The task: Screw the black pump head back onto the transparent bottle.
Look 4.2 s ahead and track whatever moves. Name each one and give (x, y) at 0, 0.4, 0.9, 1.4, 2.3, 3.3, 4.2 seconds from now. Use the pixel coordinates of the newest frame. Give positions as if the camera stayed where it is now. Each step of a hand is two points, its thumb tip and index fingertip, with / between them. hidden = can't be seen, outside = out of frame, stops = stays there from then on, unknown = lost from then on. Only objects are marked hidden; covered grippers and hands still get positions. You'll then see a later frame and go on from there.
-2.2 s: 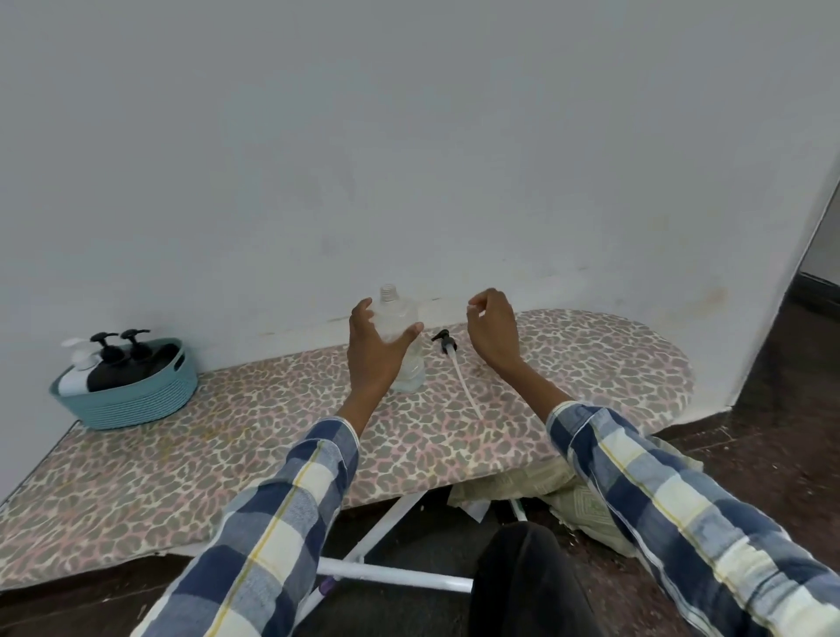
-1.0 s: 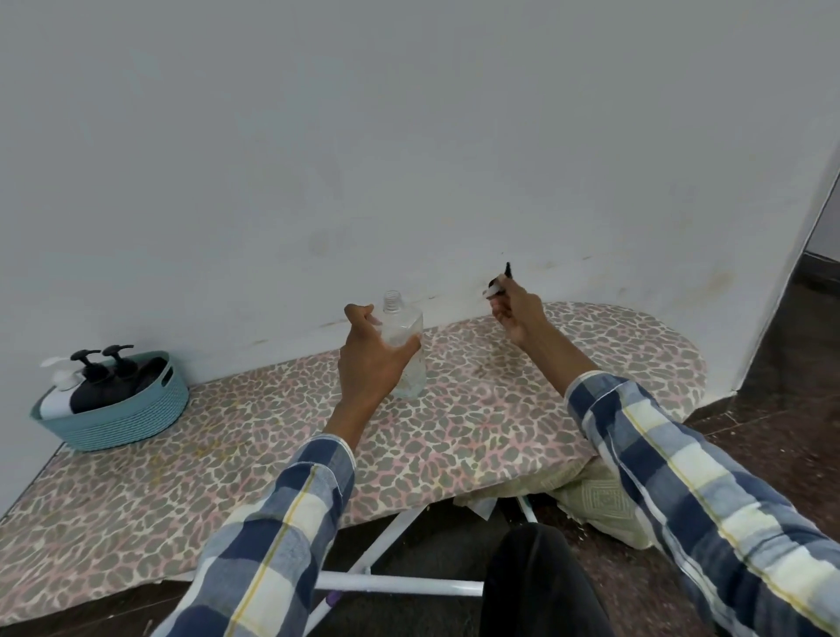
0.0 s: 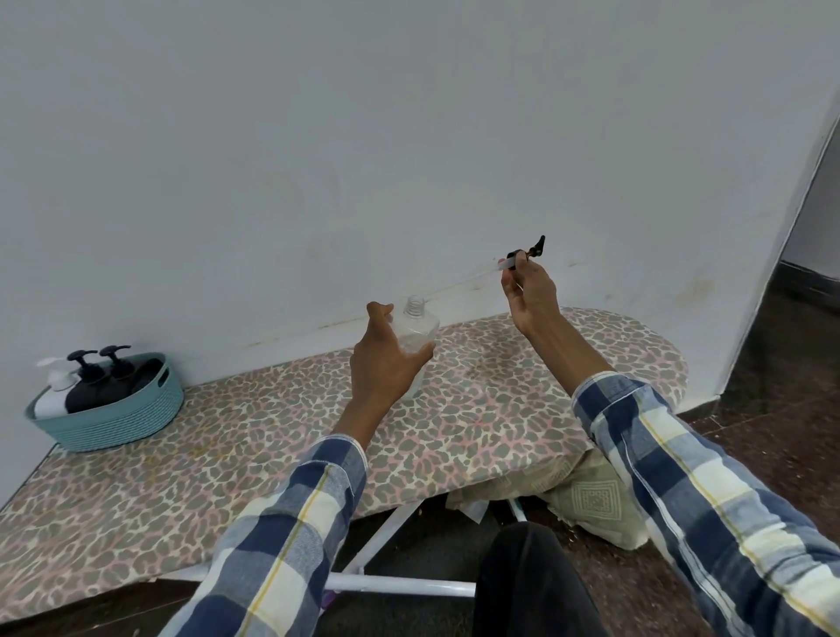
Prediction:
transparent plastic bottle: (411, 348) (410, 347) (403, 348) (339, 379) stops
black pump head with dip tube: (524, 255) (491, 198) (394, 288) (315, 312) stops
left hand: (436, 344)/(387, 311) (431, 342)/(385, 312) (421, 341)/(379, 318) (355, 353)/(314, 328) (355, 330)/(347, 317) (337, 315)/(329, 305) (327, 325)/(323, 310)
right hand: (517, 256)/(506, 263) (484, 211)/(488, 205) (400, 305)/(400, 288) (325, 334)/(326, 309) (334, 318)/(321, 310) (312, 350)/(330, 306) (301, 365)/(338, 328)

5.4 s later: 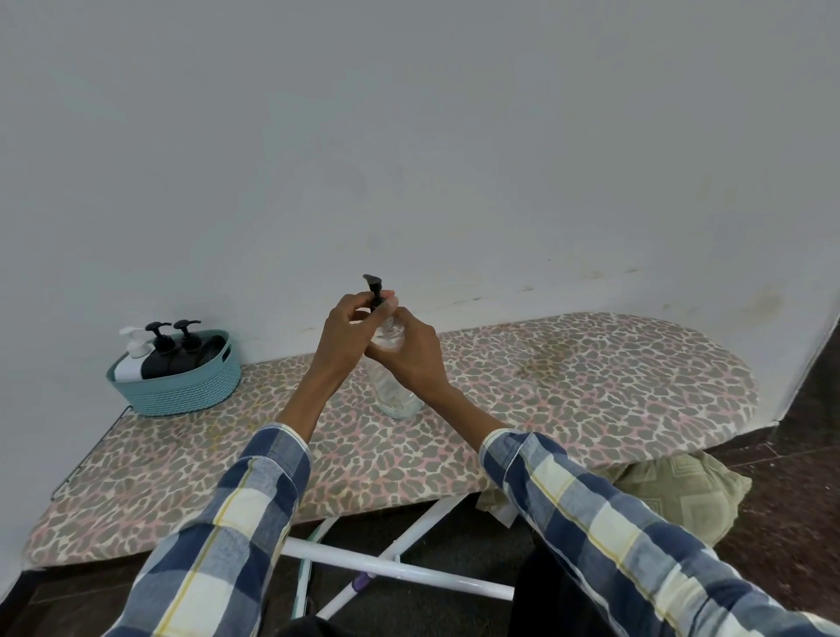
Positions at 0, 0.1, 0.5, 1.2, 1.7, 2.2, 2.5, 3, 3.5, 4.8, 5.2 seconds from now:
black pump head with dip tube: (377, 296) (375, 301) (380, 300) (379, 299) (378, 299) (378, 302) (379, 301) (378, 301) (377, 303) (369, 320) (381, 318)
left hand: (389, 302)/(393, 294) (395, 307)/(386, 296) (376, 301)/(380, 301) (394, 306)/(384, 303) (397, 306)/(378, 304) (397, 306)/(378, 302) (383, 309)/(383, 303) (386, 310)/(386, 303) (394, 316)/(384, 308) (407, 383)/(405, 319) (413, 381)/(409, 333)
right hand: (359, 336)/(380, 311) (357, 338)/(379, 311) (359, 341)/(379, 314) (362, 341)/(383, 313) (360, 340)/(379, 309) (361, 343)/(380, 311) (363, 342)/(384, 312) (363, 342)/(383, 313) (365, 347)/(377, 314) (384, 325)/(374, 314) (384, 328)/(374, 319)

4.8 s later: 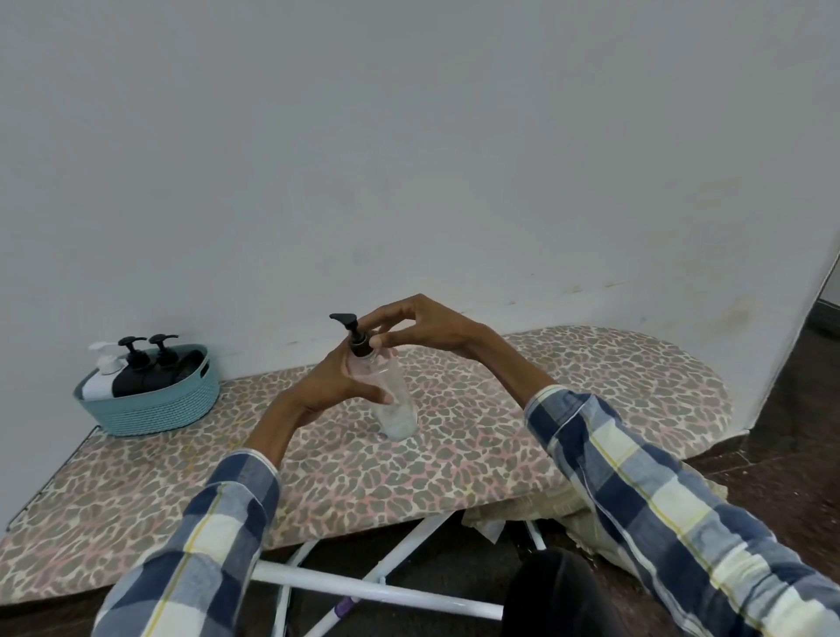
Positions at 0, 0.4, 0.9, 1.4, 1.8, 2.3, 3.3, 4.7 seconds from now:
transparent plastic bottle: (383, 391) (388, 390) (390, 391) (390, 389) (387, 390) (388, 389) (475, 336) (537, 300)
black pump head with dip tube: (356, 335) (368, 332) (372, 329) (379, 319) (374, 321) (379, 315) (479, 271) (536, 250)
left hand: (394, 398)/(391, 333) (400, 396)/(395, 348) (409, 386)/(387, 327) (416, 367)/(372, 335) (414, 370)/(371, 337) (422, 380)/(371, 333) (439, 358)/(424, 325) (482, 369)/(471, 356)
right hand: (372, 340)/(360, 329) (371, 342)/(361, 333) (377, 339)/(367, 333) (363, 308)/(361, 299) (377, 307)/(363, 309) (365, 323)/(367, 291) (475, 320)/(490, 301) (519, 328)/(553, 308)

